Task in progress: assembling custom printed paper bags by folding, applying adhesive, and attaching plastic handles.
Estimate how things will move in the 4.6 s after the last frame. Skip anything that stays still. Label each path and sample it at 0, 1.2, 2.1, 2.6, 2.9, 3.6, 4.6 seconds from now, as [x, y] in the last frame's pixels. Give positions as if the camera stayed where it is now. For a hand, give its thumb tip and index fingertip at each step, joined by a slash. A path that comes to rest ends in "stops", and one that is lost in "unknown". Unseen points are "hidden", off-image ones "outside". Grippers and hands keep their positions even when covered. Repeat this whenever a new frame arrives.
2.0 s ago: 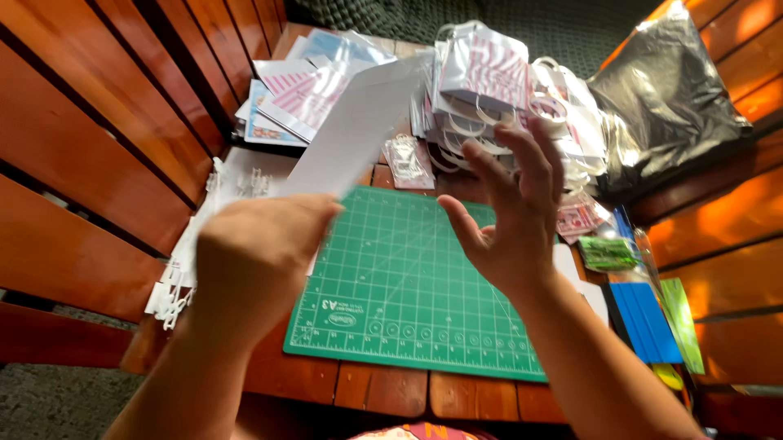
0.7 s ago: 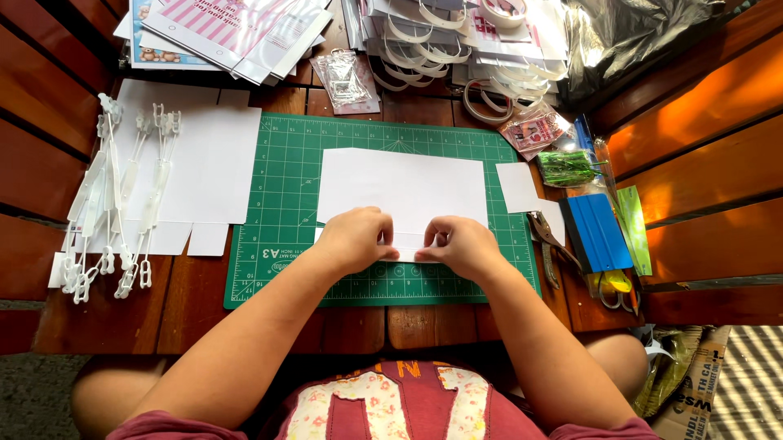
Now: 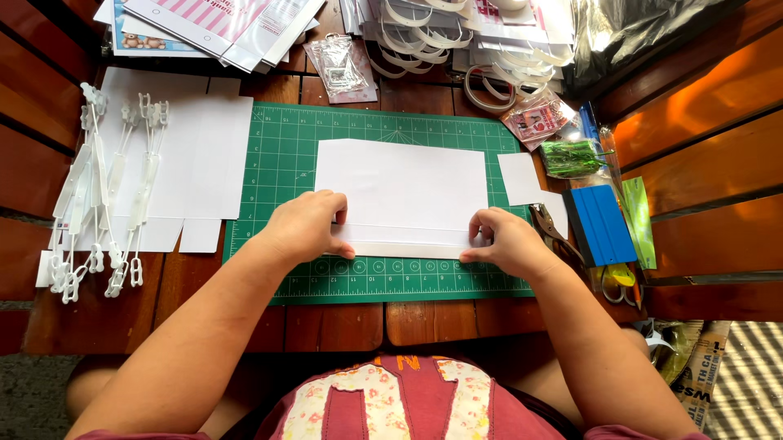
printed paper bag panel with QR code: [401, 198] [401, 180] [388, 140] stops
pink striped thank-you bag panel: [218, 18] [218, 18] [218, 18] outside outside outside [376, 229]
left hand: [353, 256]/[337, 226] [407, 270]/[405, 254] [386, 255]/[380, 227] [386, 254]/[379, 225] [387, 254]/[380, 226] [347, 232]/[335, 230] [391, 295]/[384, 291]
right hand: [464, 258]/[474, 241] [452, 135]/[434, 117] [250, 57]/[252, 42] [238, 71]/[257, 62] [242, 63]/[258, 66] outside [432, 291]/[436, 266]

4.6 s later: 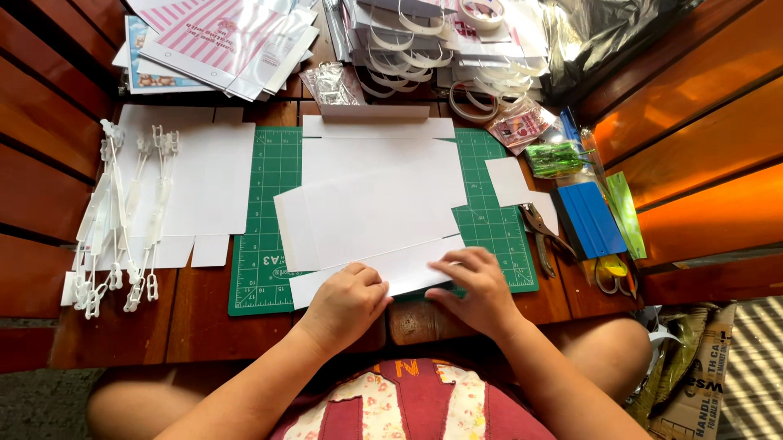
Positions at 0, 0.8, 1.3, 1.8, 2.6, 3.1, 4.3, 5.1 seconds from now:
printed paper bag panel with QR code: [379, 149] [379, 149] [379, 149] [379, 149] [379, 149] [379, 149] [374, 167] [357, 181]
pink striped thank-you bag panel: [371, 232] [370, 222] [368, 227] [368, 229] [375, 181] [390, 274] [386, 286] [386, 286]
left hand: [389, 296]/[382, 293] [391, 280]/[363, 264] [336, 298]/[315, 270] [346, 301]/[345, 278] [339, 265]/[320, 244] [306, 237]/[308, 228] [329, 211]/[285, 164] [328, 177]/[292, 123]
right hand: [427, 289]/[429, 264] [392, 282]/[408, 261] [436, 270]/[451, 241] [449, 276]/[448, 262] [476, 224]/[473, 188] [445, 237]/[445, 200] [422, 130]/[417, 129] [362, 171]/[346, 152]

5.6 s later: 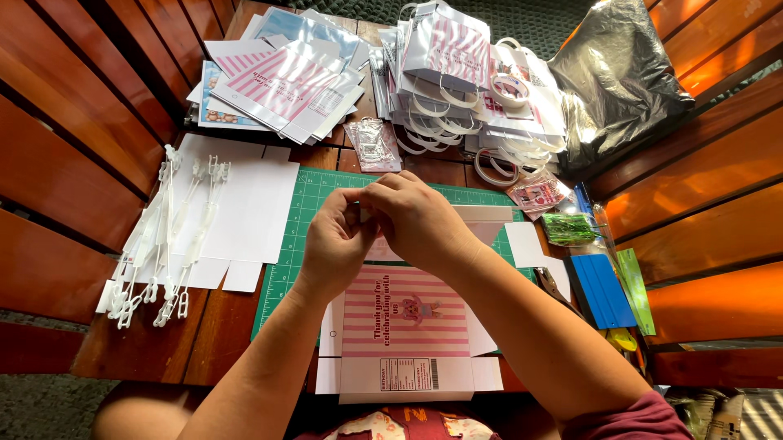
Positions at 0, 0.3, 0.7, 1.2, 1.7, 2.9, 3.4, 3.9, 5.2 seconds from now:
printed paper bag panel with QR code: [471, 225] [476, 229] [478, 232] [479, 233] [481, 235] [425, 232] [420, 227] [410, 217] [415, 217]
left hand: [378, 218]/[376, 197] [379, 220]/[380, 204] [379, 225]/[368, 178] [376, 224]/[366, 178] [379, 226]/[368, 179] [358, 224]/[348, 179] [356, 221]/[323, 179] [485, 240]/[488, 244] [499, 248]/[490, 246]
right hand: [370, 212]/[368, 210] [372, 213]/[366, 208] [370, 216]/[364, 205] [368, 222]/[366, 208] [374, 223]/[366, 206] [478, 198]/[488, 182] [498, 241]/[506, 223] [500, 247]/[512, 212] [494, 258]/[522, 213]

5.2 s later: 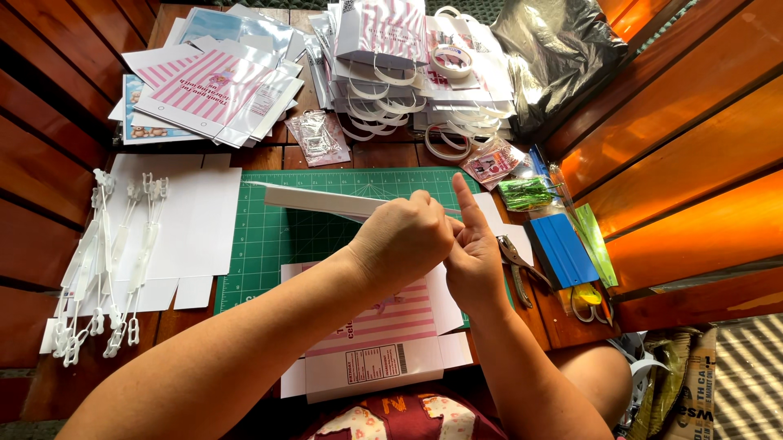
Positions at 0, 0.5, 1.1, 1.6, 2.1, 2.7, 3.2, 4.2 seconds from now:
printed paper bag panel with QR code: [343, 205] [343, 215] [342, 218] [338, 220] [339, 220] [335, 220] [334, 220] [317, 235]
left hand: [435, 224]/[427, 224] [432, 228]/[425, 227] [433, 230]/[422, 227] [426, 230]/[418, 230] [431, 227]/[424, 226] [428, 229]/[416, 231] [428, 228]/[419, 229] [416, 227]/[412, 229]
right hand: [441, 234]/[462, 185] [438, 237]/[458, 183] [436, 236]/[455, 181] [430, 234]/[450, 179] [435, 235]/[452, 179] [434, 227]/[453, 180] [430, 230]/[449, 180] [426, 227]/[448, 180]

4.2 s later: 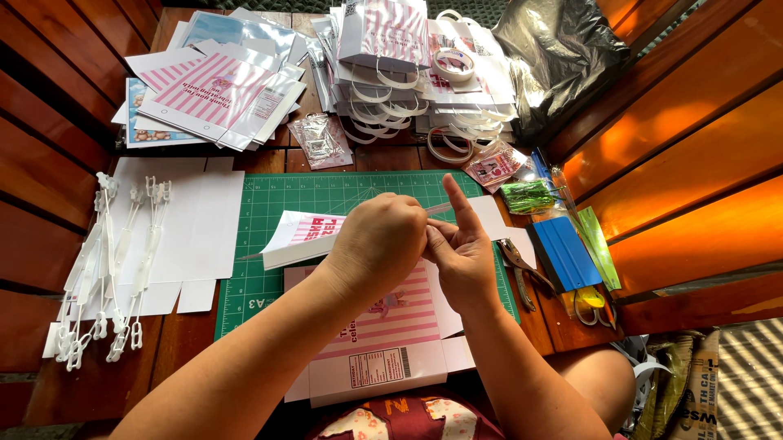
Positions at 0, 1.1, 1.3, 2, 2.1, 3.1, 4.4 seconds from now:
printed paper bag panel with QR code: [321, 238] [310, 227] [400, 210] [388, 193] [390, 192] [365, 203] [355, 208]
adhesive tape backing strip: hidden [405, 196] [390, 193] [123, 214] hidden hidden hidden
left hand: [420, 230]/[416, 233] [395, 190]/[397, 193] [373, 182]/[377, 183] [82, 226]/[83, 217] [148, 223]/[154, 219] [362, 206]/[372, 204] [353, 218]/[361, 215]
right hand: [430, 230]/[451, 183] [433, 217]/[455, 173] [434, 220]/[454, 175] [466, 204]/[483, 171] [468, 202]/[485, 168] [463, 223]/[464, 220] [630, 398]/[628, 389]

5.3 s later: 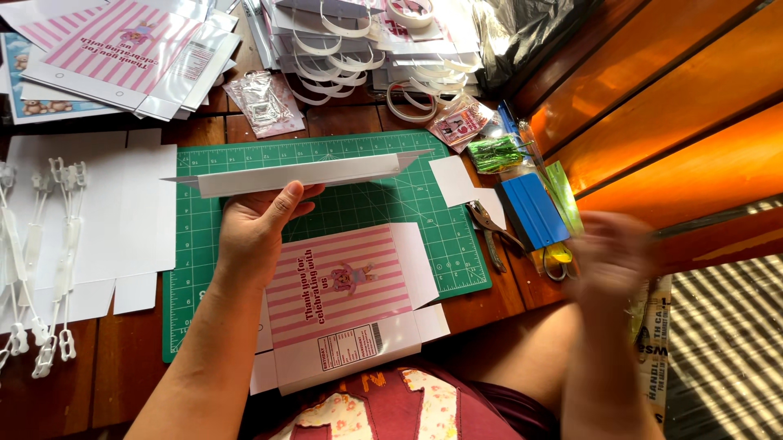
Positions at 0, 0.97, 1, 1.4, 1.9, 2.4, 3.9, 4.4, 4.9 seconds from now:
printed paper bag panel with QR code: [300, 175] [297, 178] [298, 179] [305, 197] [304, 200] [302, 195] [304, 192] [298, 191] [295, 191]
pink striped thank-you bag panel: [340, 306] [352, 332] [353, 339] [332, 335] [319, 303] [318, 296] [320, 287] stops
left hand: [298, 187]/[311, 185] [293, 194]/[304, 188] [293, 196]/[304, 191] [305, 212]/[312, 205] [312, 226]/[309, 217] [192, 234]/[158, 221] [228, 242]/[215, 213] [232, 245]/[216, 218] [230, 247]/[218, 223]
right hand: [569, 235]/[594, 221] [427, 291]/[427, 288] [433, 296]/[433, 291] [432, 261]/[438, 214] [397, 229]/[403, 176] [397, 220]/[401, 172] [396, 223]/[404, 184] [392, 224]/[400, 187] [392, 222]/[399, 191]

